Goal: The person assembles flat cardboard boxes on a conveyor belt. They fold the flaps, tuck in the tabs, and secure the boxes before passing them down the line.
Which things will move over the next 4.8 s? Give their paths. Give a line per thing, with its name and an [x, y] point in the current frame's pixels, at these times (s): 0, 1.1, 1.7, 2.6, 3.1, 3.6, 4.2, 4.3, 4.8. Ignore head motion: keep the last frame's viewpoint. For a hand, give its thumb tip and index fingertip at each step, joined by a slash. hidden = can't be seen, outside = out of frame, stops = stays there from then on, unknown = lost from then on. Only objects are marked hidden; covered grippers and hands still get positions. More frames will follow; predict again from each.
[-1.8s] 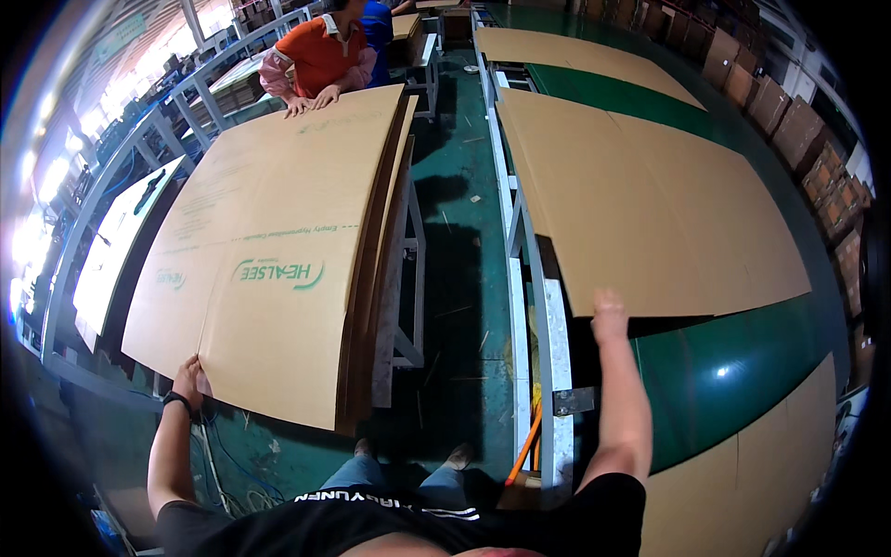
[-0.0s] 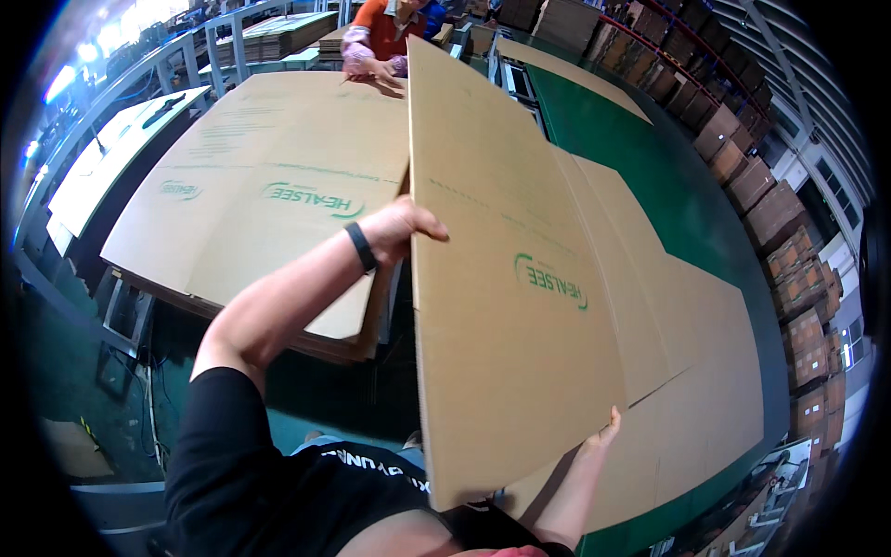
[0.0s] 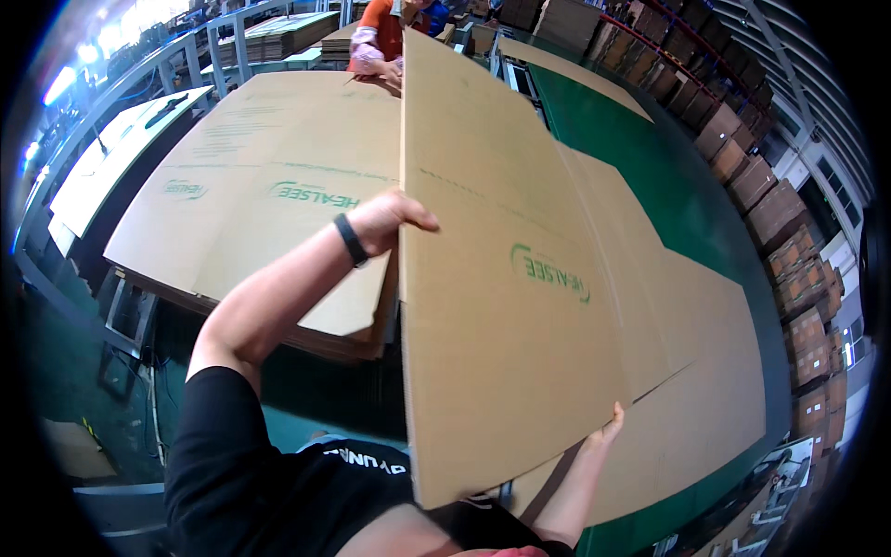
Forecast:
flat brown HEALSEE cardboard box: [515, 278] [279, 205] [315, 193] [226, 208] [251, 207] [261, 214] [274, 213] stops
left hand: [429, 222]/[442, 213] [210, 319]/[212, 306] [209, 300]/[212, 292] [213, 304]/[217, 284] [172, 299]/[193, 271] [177, 306]/[196, 298] [180, 301]/[198, 286] [185, 291]/[201, 275] [179, 304]/[198, 287]
right hand: [618, 404]/[610, 390] [262, 313]/[267, 290] [585, 355]/[586, 364] [246, 303]/[242, 280] [456, 207]/[450, 218] [458, 203]/[459, 221] [466, 209]/[481, 237] [463, 208]/[478, 239] [458, 203]/[475, 234]

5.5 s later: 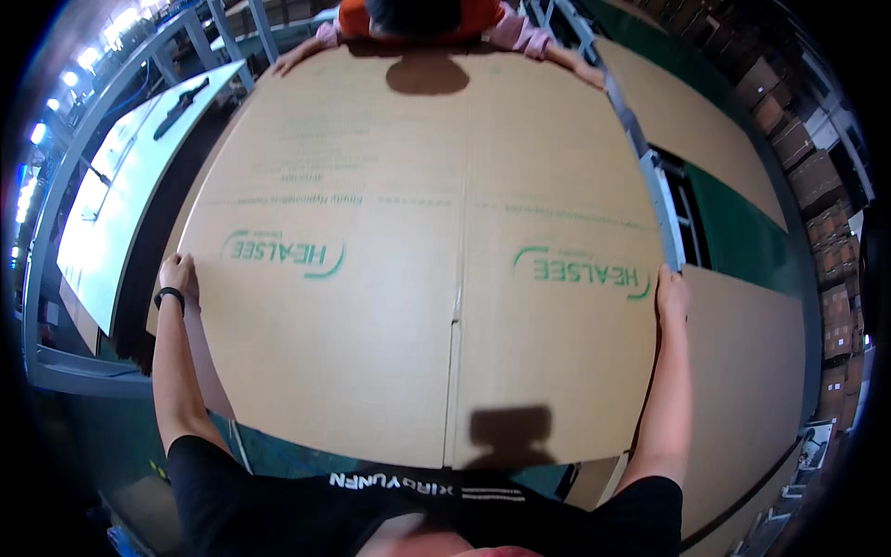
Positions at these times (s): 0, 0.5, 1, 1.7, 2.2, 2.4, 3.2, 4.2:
flat brown HEALSEE cardboard box: [432, 251] [433, 226] [443, 223] [433, 257] [438, 270] [440, 264] [431, 252] [420, 280]
left hand: [187, 255]/[183, 259] [168, 226]/[182, 245] [130, 237]/[126, 262] [361, 455]/[385, 411] [374, 444]/[401, 417] [369, 461]/[398, 423] [357, 413]/[393, 405] [432, 469]/[439, 410]
right hand: [663, 265]/[664, 280] [667, 269]/[652, 273] [663, 298]/[651, 292] [672, 257]/[656, 269] [687, 267]/[683, 286] [694, 272]/[696, 293] [674, 200]/[666, 221] [656, 207]/[661, 218]

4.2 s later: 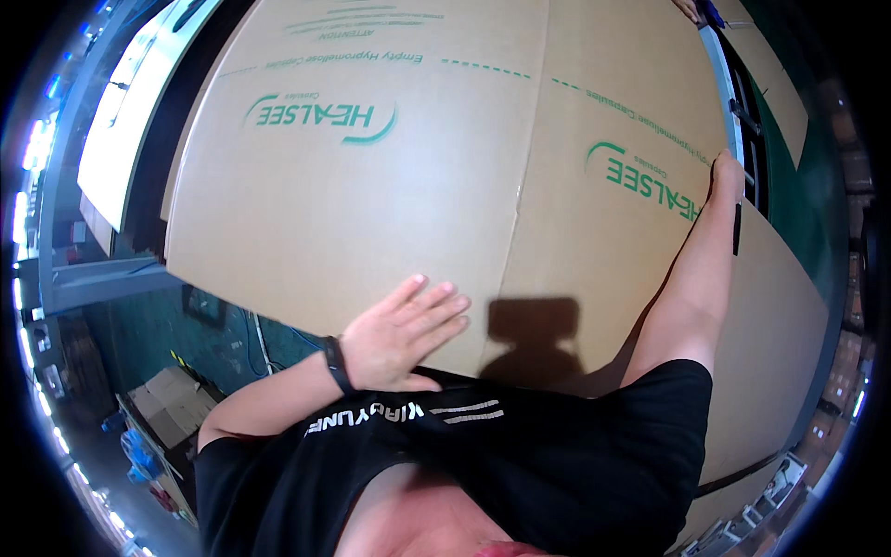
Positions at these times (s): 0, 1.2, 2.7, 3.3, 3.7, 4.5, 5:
flat brown HEALSEE cardboard box: [459, 160] [465, 116] [506, 111] [475, 100] stops
flat brown HEALSEE cardboard box: hidden [717, 519] [717, 519] [779, 515] hidden hidden outside
left hand: [441, 380]/[461, 312] [480, 359]/[499, 323] [440, 331]/[454, 307] [465, 330]/[458, 315] [725, 386]/[708, 349] [810, 353]/[810, 339] [218, 271]/[202, 231]
right hand: [726, 151]/[727, 165] [502, 283]/[508, 270] [638, 462]/[650, 463] [732, 392]/[741, 381] unknown

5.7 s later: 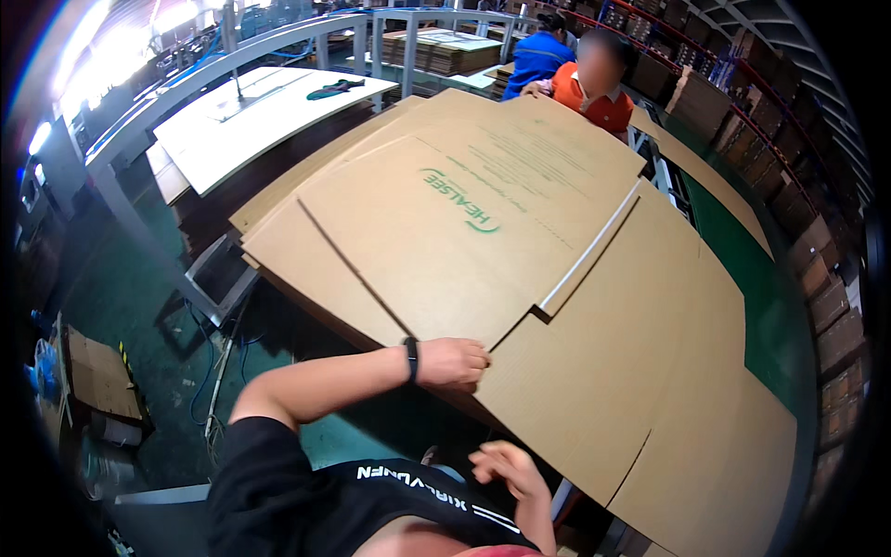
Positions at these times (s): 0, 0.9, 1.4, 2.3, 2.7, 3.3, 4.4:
flat brown HEALSEE cardboard box: [536, 285] [521, 292] [496, 274] [482, 305] [486, 298] [487, 271] [489, 261]
left hand: [471, 388]/[471, 381] [458, 395]/[461, 389] [461, 389]/[476, 373] [415, 364]/[440, 366] [420, 361]/[450, 359] [419, 377]/[439, 339] [411, 368]/[436, 336]
right hand: [495, 457]/[488, 445] [676, 436]/[692, 416] [552, 430]/[550, 399] [675, 344]/[675, 371] [672, 341]/[673, 371] [662, 343]/[668, 366] [640, 352]/[657, 359]

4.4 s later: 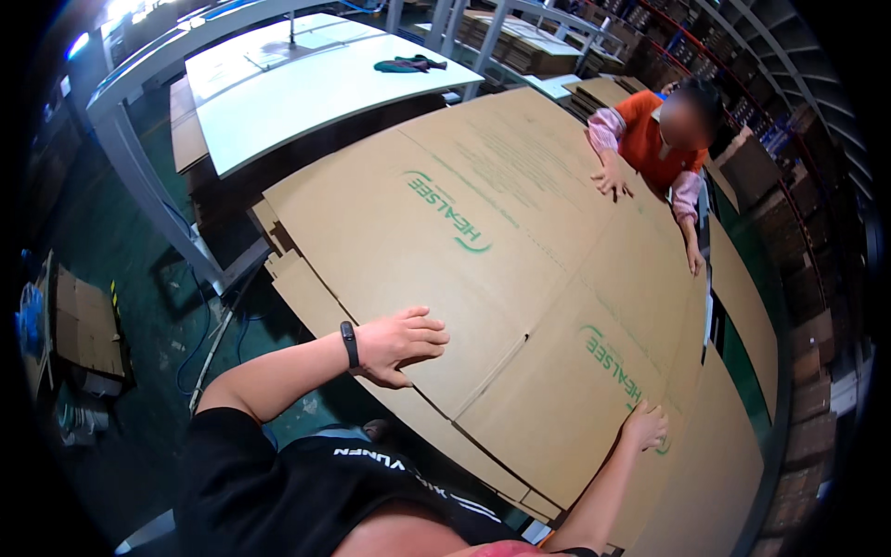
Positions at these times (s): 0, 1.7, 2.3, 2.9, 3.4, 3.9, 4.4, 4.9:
flat brown HEALSEE cardboard box: [508, 278] [272, 80] [272, 80] [272, 80] [272, 80] [272, 80] [496, 285] [491, 270]
left hand: [408, 381]/[441, 352] [108, 89]/[103, 90] [112, 94]/[106, 92] [115, 93]/[108, 86] [128, 124]/[125, 109] [327, 395]/[357, 382] [446, 438]/[473, 421] [444, 423]/[468, 407]
right hand: [642, 399]/[658, 409] [190, 23]/[199, 17] [197, 18]/[201, 7] [72, 123]/[74, 113] [70, 174]/[71, 167] [339, 463]/[352, 447] [490, 479]/[506, 468] [504, 368]/[532, 340]

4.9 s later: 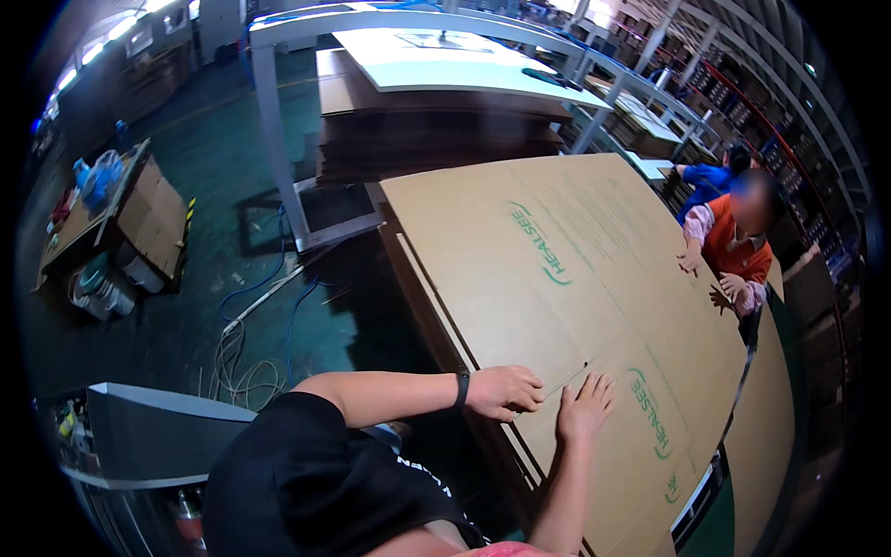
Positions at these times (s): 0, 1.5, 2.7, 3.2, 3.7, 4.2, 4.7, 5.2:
flat brown HEALSEE cardboard box: [585, 306] [531, 217] [531, 217] [531, 217] [531, 217] [531, 217] [551, 279] [599, 315]
left hand: [512, 415]/[537, 407] [323, 233]/[334, 231] [259, 215]/[269, 215] [279, 235]/[283, 239] [294, 264]/[301, 268] [359, 244]/[373, 249] [480, 383]/[515, 373] [499, 405]/[533, 386]
right hand: [570, 387]/[597, 371] [550, 308]/[570, 317] [333, 265]/[335, 271] [312, 277]/[312, 281] [322, 326]/[322, 327] [361, 341]/[375, 336] [582, 381]/[603, 367] [564, 377]/[569, 367]

